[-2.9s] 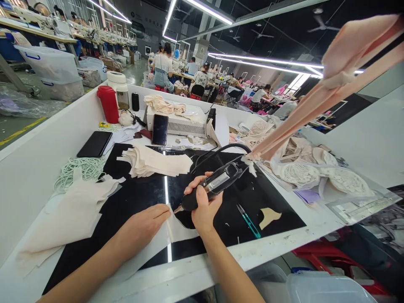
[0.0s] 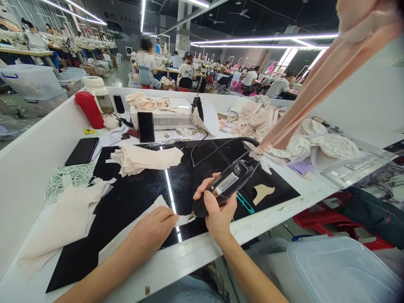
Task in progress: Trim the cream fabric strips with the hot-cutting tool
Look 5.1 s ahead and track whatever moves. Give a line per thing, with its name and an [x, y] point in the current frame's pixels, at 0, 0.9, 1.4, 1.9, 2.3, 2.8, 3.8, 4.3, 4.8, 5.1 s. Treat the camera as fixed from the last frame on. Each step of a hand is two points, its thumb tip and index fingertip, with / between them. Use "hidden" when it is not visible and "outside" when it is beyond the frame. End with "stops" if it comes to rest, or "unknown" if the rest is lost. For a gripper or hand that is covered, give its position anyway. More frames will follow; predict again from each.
black hot-cutting tool: [224, 187] [205, 179] [206, 178] [195, 177] [185, 175] [180, 174] [201, 162] [279, 141] stops
cream fabric strip: hidden [136, 225] [135, 226] [135, 226] [134, 226] [133, 227] [134, 232] [167, 223] [158, 210] [147, 203]
right hand: [202, 189]/[214, 178] [195, 191]/[205, 178] [199, 187]/[207, 176] [194, 185]/[203, 174] [189, 183]/[198, 173] [186, 180]/[196, 170] [191, 176]/[200, 167] [223, 188]/[229, 184] [162, 214]/[153, 210] [150, 190]/[149, 197]

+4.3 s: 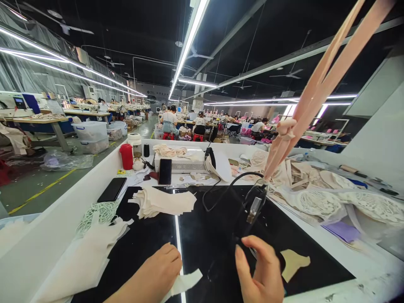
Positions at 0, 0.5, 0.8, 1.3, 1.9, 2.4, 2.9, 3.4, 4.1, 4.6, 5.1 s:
cream fabric strip: [177, 285] [171, 262] [162, 252] [168, 199] [165, 203] stops
cream fabric strip: [85, 259] [85, 259] [85, 259] [85, 259] [85, 259] [89, 255] [80, 262] [76, 263] [122, 280] [130, 281] [156, 254]
left hand: [171, 268]/[176, 279] [177, 242]/[180, 233] [166, 213]/[166, 212] [159, 184]/[157, 183] [151, 194]/[148, 191] [95, 237]/[88, 242] [87, 241]/[88, 245] [97, 229]/[93, 237] [143, 246]/[140, 258] [148, 248]/[139, 266] [153, 259]/[157, 259]
right hand: [238, 246]/[244, 241] [174, 268]/[163, 263] [165, 236]/[162, 245] [185, 193]/[181, 193] [185, 202]/[184, 194] [167, 233]/[161, 229] [161, 252]/[153, 253] [157, 257]/[150, 258] [135, 285]/[136, 284] outside [169, 246]/[160, 253]

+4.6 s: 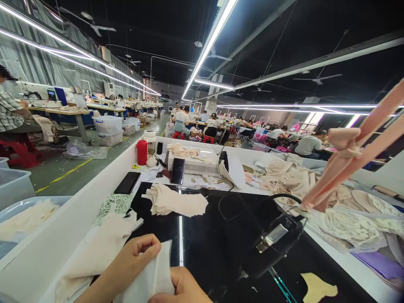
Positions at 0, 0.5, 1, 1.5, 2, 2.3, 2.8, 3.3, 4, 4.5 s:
black hot-cutting tool: [275, 238] [275, 238] [275, 238] [275, 238] [275, 238] [271, 216] [257, 225] [249, 248] [244, 249] [243, 248]
cream fabric strip: [151, 276] [177, 254] [165, 256] [160, 255] [160, 255] [158, 255] [164, 254] [164, 255] stops
left hand: [163, 245]/[153, 261] [171, 258]/[173, 258] [193, 296]/[188, 275] [184, 284]/[187, 276] [185, 283]/[187, 277] [184, 279]/[187, 280] [184, 288]/[190, 282] [195, 289]/[193, 291] [196, 281]/[194, 286] [194, 278]/[194, 284]
right hand: outside [182, 246]/[173, 252] [207, 232]/[195, 223] [203, 247]/[187, 240] [276, 240]/[334, 227] [260, 219]/[261, 205] [245, 232]/[249, 209] [234, 268]/[236, 231] [223, 261]/[229, 238] [220, 258]/[228, 235]

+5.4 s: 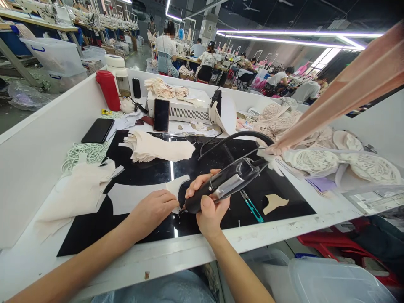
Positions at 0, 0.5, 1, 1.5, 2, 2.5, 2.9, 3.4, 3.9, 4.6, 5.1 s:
black hot-cutting tool: [222, 185] [223, 185] [224, 184] [224, 182] [224, 184] [222, 184] [220, 185] [225, 186] [228, 169] stops
cream fabric strip: [144, 194] [143, 195] [143, 195] [143, 195] [143, 195] [143, 195] [143, 195] [142, 201] [139, 205] stops
left hand: [176, 206]/[177, 212] [172, 210]/[175, 213] [172, 212]/[176, 215] [172, 211]/[177, 215] [172, 212]/[176, 216] [172, 211]/[177, 216] [172, 212]/[176, 216] [170, 225]/[173, 229] [181, 212]/[188, 209] [182, 208]/[188, 201] [182, 208]/[187, 200]
right hand: [202, 196]/[213, 175] [202, 194]/[212, 173] [201, 193]/[212, 174] [204, 191]/[214, 172] [203, 193]/[213, 174] [201, 190]/[210, 174] [200, 192]/[210, 175] [204, 194]/[216, 175] [210, 173]/[220, 169] [212, 173]/[222, 167] [214, 172]/[223, 166]

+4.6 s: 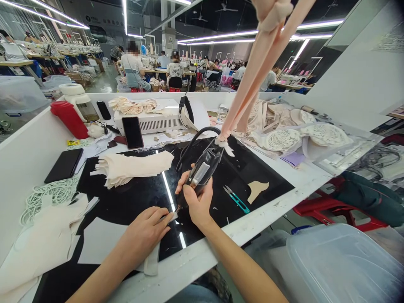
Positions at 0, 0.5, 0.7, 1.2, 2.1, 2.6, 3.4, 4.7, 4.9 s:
black hot-cutting tool: [201, 172] [201, 172] [200, 172] [201, 177] [196, 178] [188, 179] [195, 179] [196, 182] [200, 189]
left hand: [169, 225]/[175, 215] [169, 225]/[174, 214] [169, 225]/[175, 215] [168, 225]/[174, 215] [153, 226]/[167, 221] [156, 227]/[167, 222] [156, 225]/[165, 225] [152, 229]/[163, 226] [143, 240]/[159, 230]
right hand: [182, 184]/[193, 174] [183, 182]/[193, 173] [182, 181]/[192, 172] [182, 187]/[193, 178] [178, 186]/[188, 176] [170, 188]/[179, 177] [179, 186]/[187, 173] [180, 190]/[186, 179] [181, 197]/[192, 181]

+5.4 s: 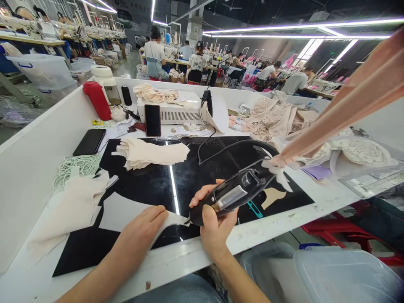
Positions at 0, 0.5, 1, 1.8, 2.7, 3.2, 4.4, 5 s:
black hot-cutting tool: [231, 195] [232, 198] [214, 183] [202, 184] [199, 186] [201, 186] [201, 184] [223, 159]
cream fabric strip: [136, 215] [139, 215] [140, 217] [139, 216] [139, 215] [139, 215] [138, 215] [148, 216]
left hand: [148, 227]/[168, 218] [179, 250]/[175, 220] [179, 256]/[177, 222] [177, 253]/[176, 225] [171, 253]/[171, 228] [170, 253]/[171, 229] [164, 246]/[169, 226] [150, 227]/[160, 222]
right hand: [202, 203]/[217, 184] [203, 208]/[216, 187] [195, 190]/[205, 172] [184, 190]/[194, 174] [181, 192]/[192, 175] [182, 192]/[193, 175] [184, 190]/[193, 174] [204, 166]/[214, 149]

